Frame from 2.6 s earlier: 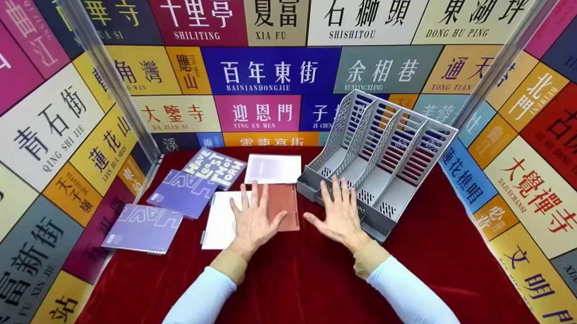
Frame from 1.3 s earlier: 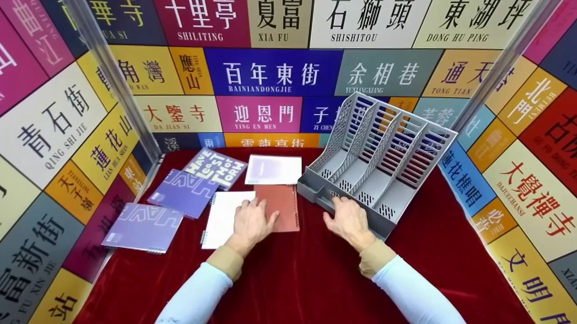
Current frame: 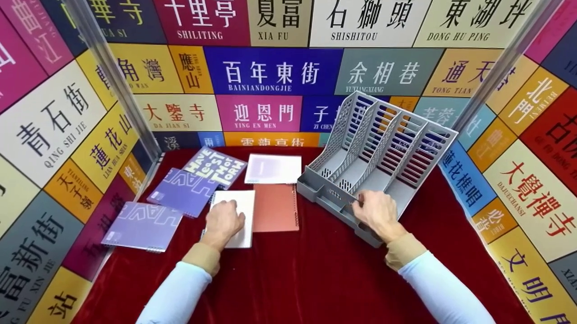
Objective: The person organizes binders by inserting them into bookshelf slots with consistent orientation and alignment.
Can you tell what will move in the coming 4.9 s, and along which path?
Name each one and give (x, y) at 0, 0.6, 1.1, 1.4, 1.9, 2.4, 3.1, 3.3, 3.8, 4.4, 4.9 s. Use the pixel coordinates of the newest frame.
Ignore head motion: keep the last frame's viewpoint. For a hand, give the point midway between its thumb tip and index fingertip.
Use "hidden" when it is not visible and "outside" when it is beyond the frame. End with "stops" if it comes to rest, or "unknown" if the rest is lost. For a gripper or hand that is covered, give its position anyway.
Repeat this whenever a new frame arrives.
white spiral notebook: (237, 216) (237, 216) (228, 219) (227, 218) (228, 218) (231, 212) (249, 197) (254, 193) (266, 183) (280, 174) (290, 165)
left hand: (244, 208) (222, 213) (223, 220) (224, 221) (226, 221) (229, 213) (241, 191) (245, 186) (259, 171) (271, 164) (282, 155)
right hand: (363, 200) (391, 191) (404, 188) (408, 190) (409, 197) (407, 205) stops

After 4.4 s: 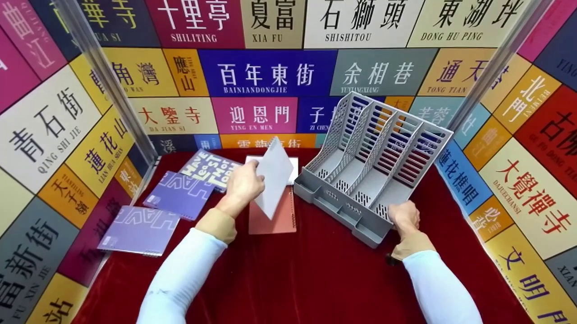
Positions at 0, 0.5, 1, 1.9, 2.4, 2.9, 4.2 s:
white spiral notebook: (273, 177) (284, 167) (297, 157) (313, 153) (319, 148) (328, 143) (334, 144)
left hand: (267, 166) (278, 157) (291, 146) (308, 139) (312, 140) (320, 133) (325, 139)

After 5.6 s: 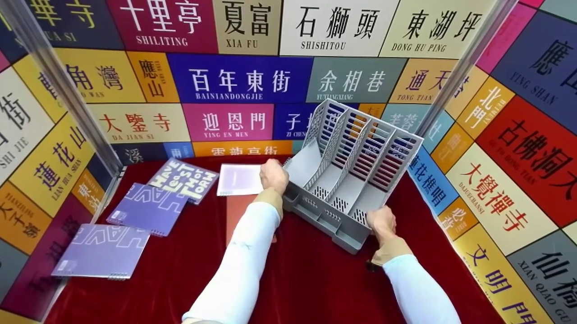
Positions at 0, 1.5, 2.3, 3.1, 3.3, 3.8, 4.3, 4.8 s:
reddish-brown spiral notebook: (237, 213) (237, 213) (237, 213) (237, 213) (237, 213) (227, 228) stops
left hand: (287, 166) (269, 175) (247, 191) (265, 202) (269, 205) stops

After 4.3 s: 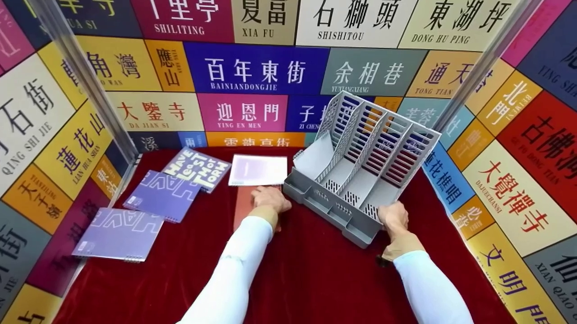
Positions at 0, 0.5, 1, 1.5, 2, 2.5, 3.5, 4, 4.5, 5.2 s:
reddish-brown spiral notebook: (247, 205) (246, 202) (246, 200) (246, 202) (245, 202) (245, 202) (241, 207) (239, 211) (256, 203) (270, 191)
pale lilac and white notebook: (259, 170) (259, 170) (259, 170) (259, 170) (258, 170) (259, 170) (252, 158) (254, 155) (259, 180) (259, 180)
left hand: (284, 196) (281, 195) (285, 194) (288, 200) (284, 195) (279, 198) (261, 179) (252, 175) (255, 179) (263, 168)

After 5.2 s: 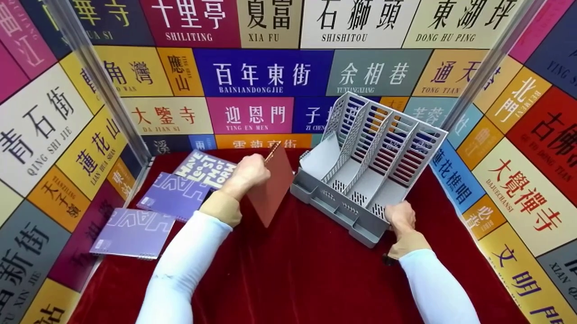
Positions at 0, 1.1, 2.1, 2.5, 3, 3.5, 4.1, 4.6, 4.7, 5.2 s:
reddish-brown spiral notebook: (272, 186) (285, 176) (306, 163) (310, 163) (315, 170) (319, 158) (324, 138) (326, 130) (326, 130) (330, 138)
left hand: (270, 168) (284, 156) (304, 144) (309, 144) (310, 150) (312, 145) (317, 134) (316, 132) (316, 133) (320, 143)

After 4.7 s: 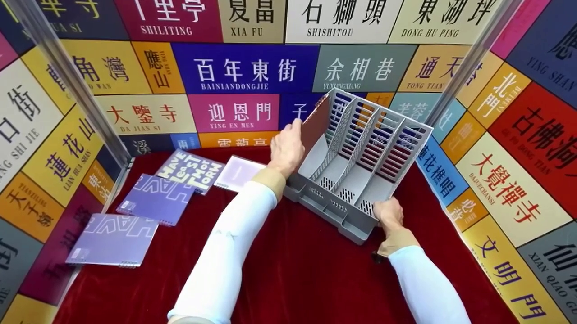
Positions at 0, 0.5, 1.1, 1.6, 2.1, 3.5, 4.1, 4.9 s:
reddish-brown spiral notebook: (314, 128) (318, 136) (315, 144) (313, 154) stops
left hand: (304, 130) (308, 140) (307, 146) (299, 155) (295, 160) (252, 165) (232, 181) (193, 209)

